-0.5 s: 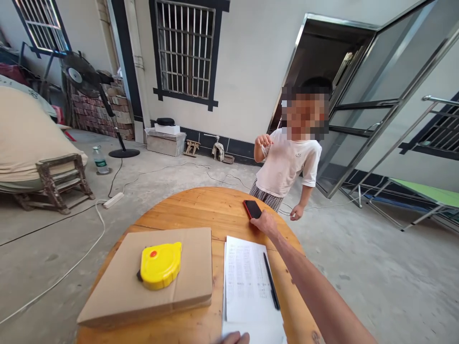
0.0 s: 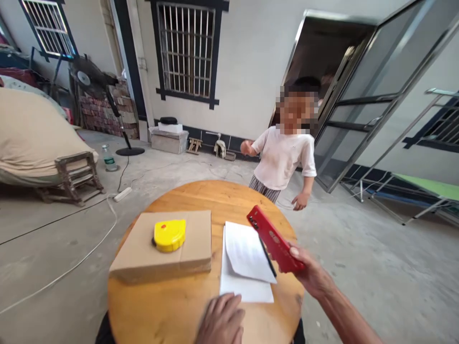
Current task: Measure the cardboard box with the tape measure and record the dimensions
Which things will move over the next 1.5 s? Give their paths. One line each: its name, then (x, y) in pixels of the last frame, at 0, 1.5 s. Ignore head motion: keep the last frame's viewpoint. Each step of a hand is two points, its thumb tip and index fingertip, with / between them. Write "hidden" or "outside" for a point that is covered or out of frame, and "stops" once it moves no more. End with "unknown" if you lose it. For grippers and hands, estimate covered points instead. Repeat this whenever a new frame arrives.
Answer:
smartphone in red case: (274, 240) (293, 300)
left hand: (235, 321)/(244, 317) (229, 305)/(238, 295)
right hand: (287, 245)/(273, 239) (316, 317)/(293, 297)

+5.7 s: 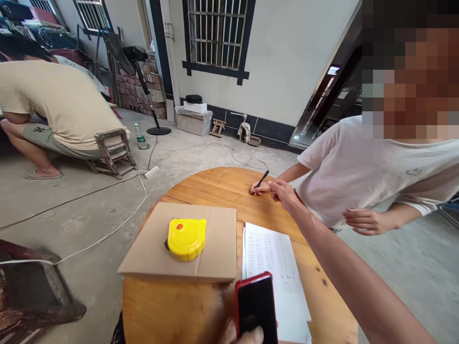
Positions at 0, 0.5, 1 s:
right hand: (270, 187)/(268, 189) (261, 173)/(260, 179) unknown

